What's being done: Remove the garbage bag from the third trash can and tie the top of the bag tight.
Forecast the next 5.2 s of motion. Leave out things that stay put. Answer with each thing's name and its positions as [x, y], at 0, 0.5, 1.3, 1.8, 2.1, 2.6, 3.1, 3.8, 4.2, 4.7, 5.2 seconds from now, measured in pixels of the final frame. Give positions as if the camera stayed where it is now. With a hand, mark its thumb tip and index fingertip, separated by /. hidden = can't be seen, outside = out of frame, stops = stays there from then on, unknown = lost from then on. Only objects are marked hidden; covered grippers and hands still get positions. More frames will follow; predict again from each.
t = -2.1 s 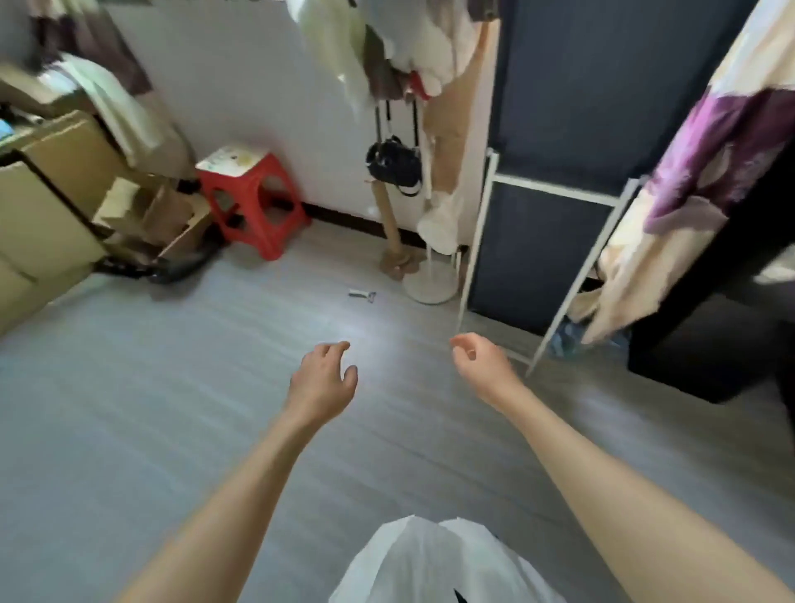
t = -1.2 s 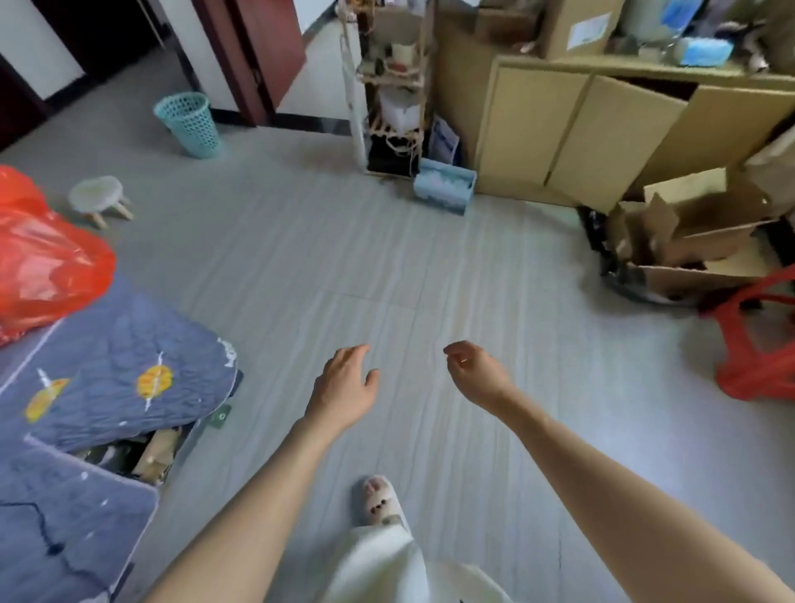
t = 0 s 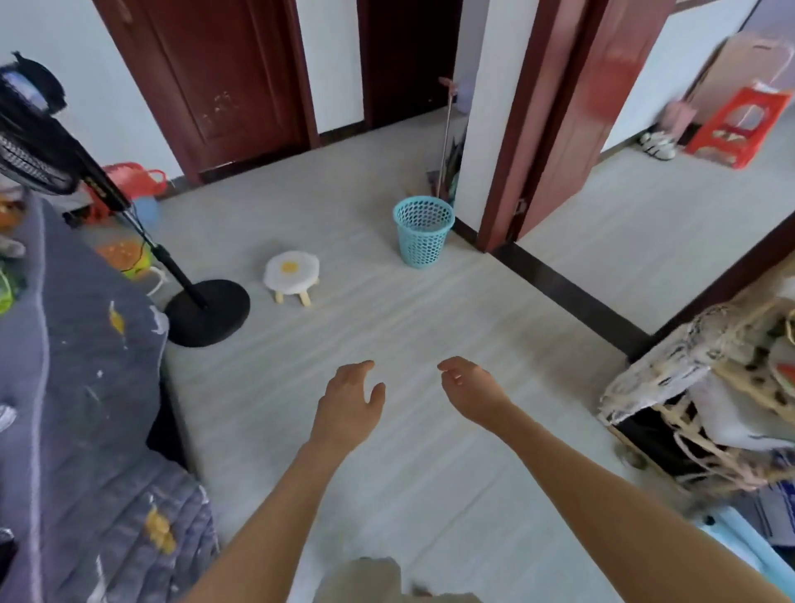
red plastic garbage bag: [127, 184] [127, 184] [127, 184] [127, 184] [127, 184] [127, 184] [127, 184] [117, 199] stops
left hand: [378, 385]/[368, 363] [309, 201]/[303, 196] [278, 99]/[273, 99] [202, 83]/[198, 85] [155, 85]/[152, 87] [84, 92]/[84, 96] [65, 125]/[73, 130] [86, 177]/[85, 182] [88, 176]/[90, 174] stops
right hand: [447, 376]/[438, 368] [359, 193]/[355, 196] [304, 91]/[302, 97] [223, 73]/[223, 79] [175, 71]/[175, 79] [115, 84]/[114, 90] [106, 121]/[108, 129] [128, 168]/[130, 172] [126, 168]/[126, 168] [131, 170]/[124, 169] [131, 168]/[131, 167]

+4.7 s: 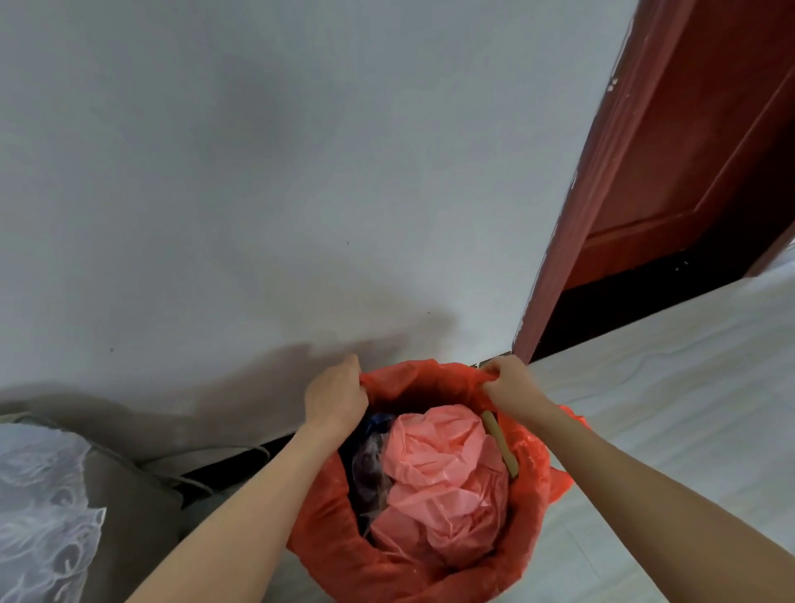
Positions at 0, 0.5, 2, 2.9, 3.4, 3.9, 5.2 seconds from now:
red plastic garbage bag: [422, 485] [417, 475] [607, 322] outside outside outside outside
left hand: [351, 382]/[353, 376] [347, 385]/[355, 364] [578, 264]/[561, 195] [756, 443]/[731, 406] outside outside [735, 443]/[748, 459]
right hand: [492, 389]/[484, 392] [498, 383]/[480, 365] outside outside outside outside outside

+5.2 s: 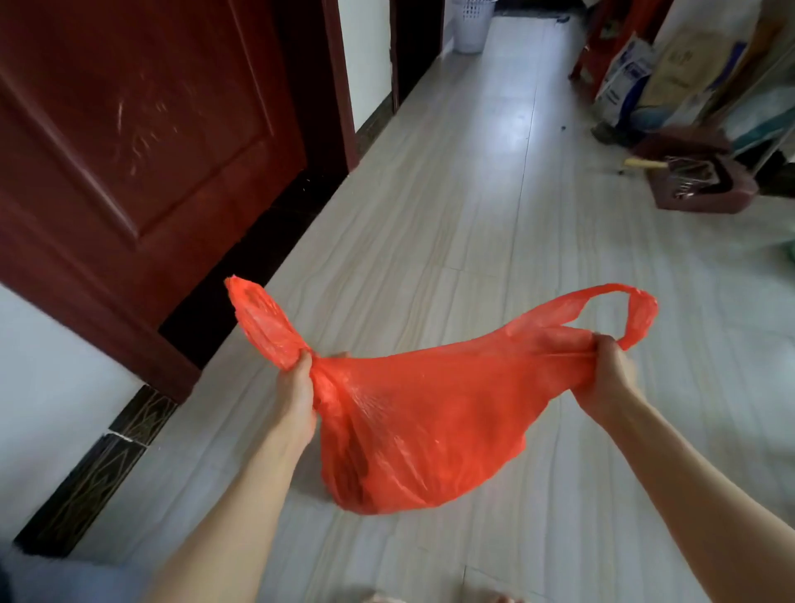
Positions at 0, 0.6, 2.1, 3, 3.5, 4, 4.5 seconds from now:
red plastic garbage bag: [422, 423] [431, 444] [449, 464] [451, 467] [447, 472] [450, 478] [450, 471]
left hand: [309, 348]/[329, 350] [342, 349]/[376, 365] [361, 372]/[377, 378] [415, 377]/[427, 398] [443, 398]/[440, 404] [436, 431]/[433, 416] [420, 417]/[432, 422]
right hand: [585, 339]/[578, 339] [507, 370]/[505, 356] [508, 412]/[501, 412] [491, 399]/[488, 402] [459, 413]/[454, 414] [461, 409]/[459, 380] [451, 429]/[452, 439]

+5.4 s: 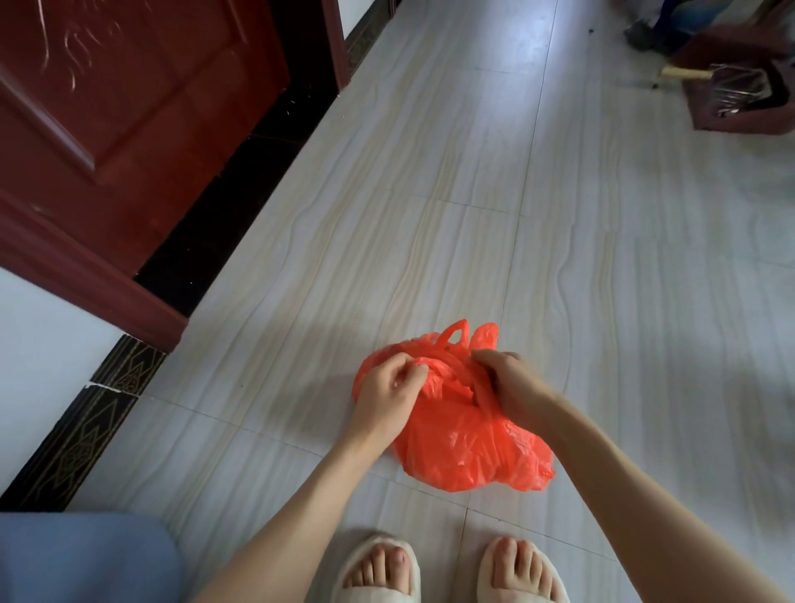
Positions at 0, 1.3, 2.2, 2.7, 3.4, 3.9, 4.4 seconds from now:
red plastic garbage bag: [453, 423] [455, 434] [468, 428] [469, 443] [453, 400] [450, 414] [435, 418]
left hand: [428, 363]/[422, 384] [389, 343]/[428, 359] [469, 381]/[448, 350] [482, 397]/[481, 411] [414, 349]/[435, 346] [447, 397]/[465, 376] [455, 399]/[446, 374]
right hand: [467, 356]/[462, 369] [528, 384]/[506, 371] [537, 393]/[515, 375] [511, 371]/[482, 340] [525, 410]/[506, 405] [542, 385]/[533, 342] [488, 354]/[466, 380]

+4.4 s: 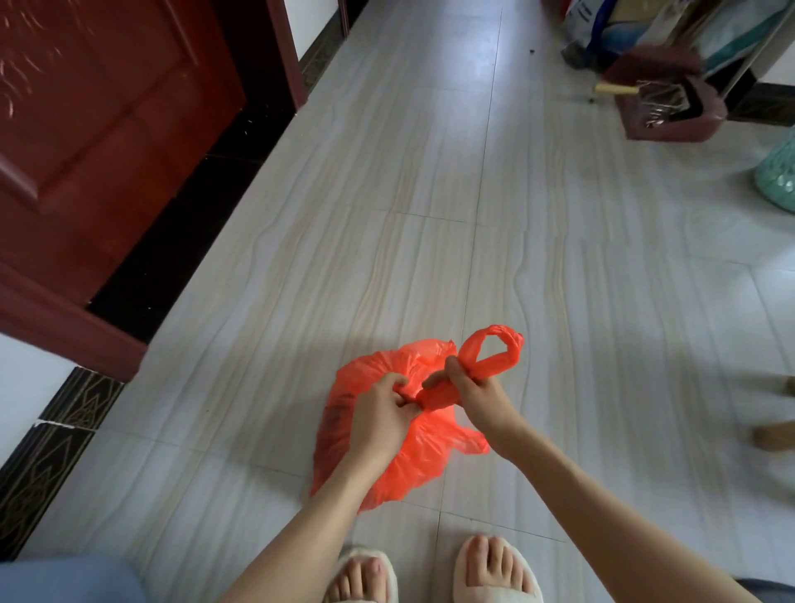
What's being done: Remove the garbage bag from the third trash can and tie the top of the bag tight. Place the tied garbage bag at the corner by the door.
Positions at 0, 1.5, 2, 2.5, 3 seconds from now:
red plastic garbage bag: [400, 425] [411, 423] [574, 309] hidden hidden
left hand: [419, 405]/[410, 381] [394, 400]/[390, 407] [459, 340]/[438, 338] unknown
right hand: [445, 359]/[426, 385] [497, 385]/[496, 384] [597, 297]/[584, 302] unknown

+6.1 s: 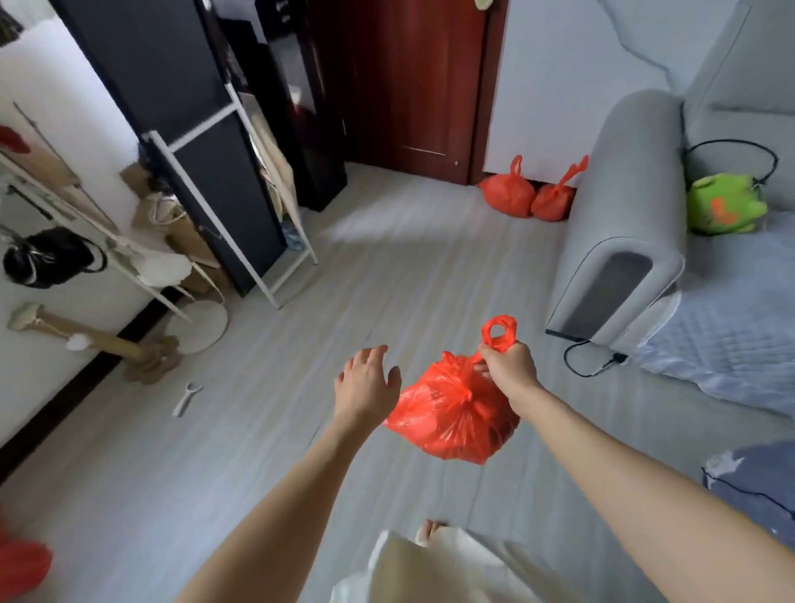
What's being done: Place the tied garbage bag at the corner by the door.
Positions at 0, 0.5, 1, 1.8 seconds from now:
red plastic garbage bag: [456, 408] [487, 215] [534, 118] [540, 132]
left hand: [395, 369]/[384, 346] [449, 179]/[443, 172] [510, 86]/[507, 81] [541, 74]/[550, 51]
right hand: [477, 348]/[476, 358] [514, 177]/[511, 178] [557, 88]/[554, 87] [556, 120]/[551, 130]

